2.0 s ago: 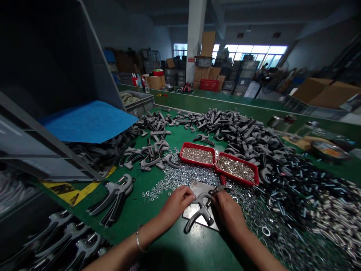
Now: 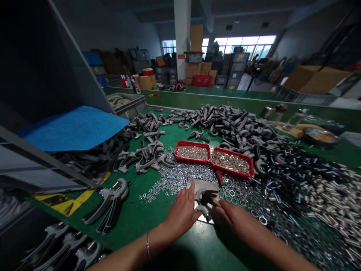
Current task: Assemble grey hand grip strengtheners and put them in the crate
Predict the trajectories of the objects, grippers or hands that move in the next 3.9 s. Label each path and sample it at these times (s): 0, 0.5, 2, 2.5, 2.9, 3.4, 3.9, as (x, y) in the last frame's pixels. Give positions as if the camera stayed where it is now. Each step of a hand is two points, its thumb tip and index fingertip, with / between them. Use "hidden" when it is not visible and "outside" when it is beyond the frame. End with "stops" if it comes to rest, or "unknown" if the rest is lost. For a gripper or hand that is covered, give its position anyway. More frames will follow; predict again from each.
grey and black hand grip tool: (200, 207) (201, 201) (197, 204) (200, 201) stops
claw hammer with wooden handle: (223, 209) (246, 211) stops
red-handled awl: (219, 178) (219, 175) (206, 183) (219, 170) (220, 179) stops
left hand: (200, 210)/(197, 184) (192, 192)/(194, 186) (197, 204)/(196, 194) (197, 192)/(196, 183) unknown
right hand: (216, 209)/(216, 215) (228, 177)/(229, 180) (200, 187)/(202, 188) (218, 177)/(220, 178) (206, 154)/(206, 158) (197, 151)/(199, 150) (215, 177)/(215, 177)

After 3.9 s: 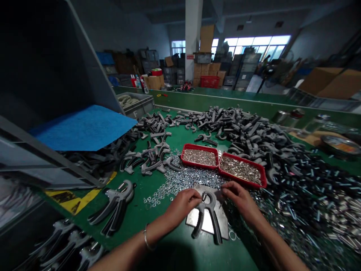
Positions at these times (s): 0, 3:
left hand: (200, 201)/(201, 203) (204, 189)/(203, 192)

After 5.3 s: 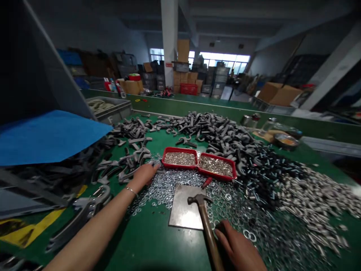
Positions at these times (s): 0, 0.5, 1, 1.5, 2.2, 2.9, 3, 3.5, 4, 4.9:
grey T-headed grip handle: (153, 166) (135, 178) (154, 209) (167, 216) (168, 219) (181, 220) (188, 237) (183, 215) (196, 218) (183, 209)
small silver metal sleeve: hidden hidden hidden (187, 216) (200, 214) (196, 208) (190, 214) (184, 202) (194, 199) (179, 195)
left hand: (162, 166)/(157, 174) (136, 176)/(139, 173) (150, 207)/(156, 207) (187, 217)/(187, 216) (172, 227)/(177, 212) (188, 227)/(187, 212) (197, 248)/(198, 226) (189, 205)/(188, 211) (200, 201)/(202, 201) (189, 197)/(190, 200)

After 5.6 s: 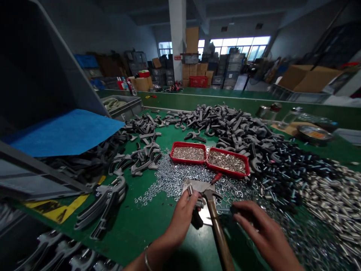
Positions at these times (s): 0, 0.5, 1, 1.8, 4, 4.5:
claw hammer with wooden handle: (217, 224) (217, 224) (217, 224) (217, 224) hidden (237, 215)
grey T-headed grip handle: (195, 211) (199, 215) (200, 215) (195, 224) (191, 200) (193, 200)
small silver metal sleeve: (190, 190) (196, 197) (198, 207) (193, 216) (204, 198) (204, 198)
left hand: (197, 192)/(201, 195) (202, 201)/(205, 204) (203, 212)/(204, 212) (199, 219)/(201, 220) (219, 158)/(221, 159) (197, 187)/(196, 188)
right hand: (240, 214)/(236, 206) (215, 227)/(210, 219) unknown

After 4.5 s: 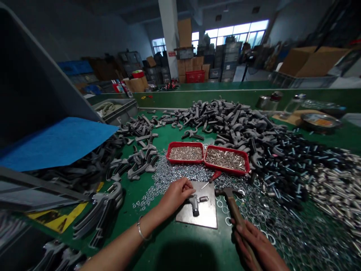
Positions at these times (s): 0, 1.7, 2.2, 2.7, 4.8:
claw hammer with wooden handle: (237, 215) (228, 206) stops
grey T-headed grip handle: (191, 202) hidden hidden (207, 199) (192, 213)
grey hooked grip handle: (197, 137) (197, 137) (192, 137) (170, 151) (191, 202)
small silver metal sleeve: (203, 199) hidden hidden (220, 199) hidden
left hand: (194, 188)/(193, 190) (175, 137)/(176, 137) (191, 136)/(190, 135) (168, 154)/(176, 148) (200, 192)/(193, 189)

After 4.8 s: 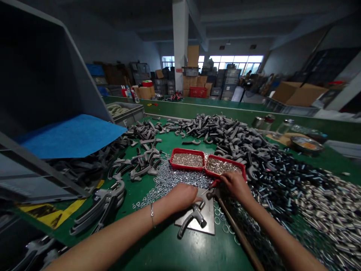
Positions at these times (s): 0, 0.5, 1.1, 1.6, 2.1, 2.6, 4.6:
claw hammer with wooden handle: (231, 221) (231, 221) (231, 221) (228, 215) (226, 210) (223, 213) (235, 216)
grey T-headed grip handle: (191, 218) (191, 218) (191, 218) (192, 218) (190, 218) (193, 217) (189, 209)
grey hooked grip handle: (193, 204) (190, 200) (190, 200) (187, 202) (192, 202) (193, 201) (200, 206)
left hand: (201, 197)/(194, 193) (215, 164)/(215, 167) (217, 165)/(216, 164) (188, 189)/(189, 189) (194, 200)/(191, 204) (198, 214)/(196, 200) unknown
right hand: (220, 177)/(219, 179) (220, 167)/(219, 167) (213, 197)/(213, 202) (208, 199)/(205, 202) (229, 213)/(232, 215) (222, 217)/(215, 210) (207, 167)/(206, 170)

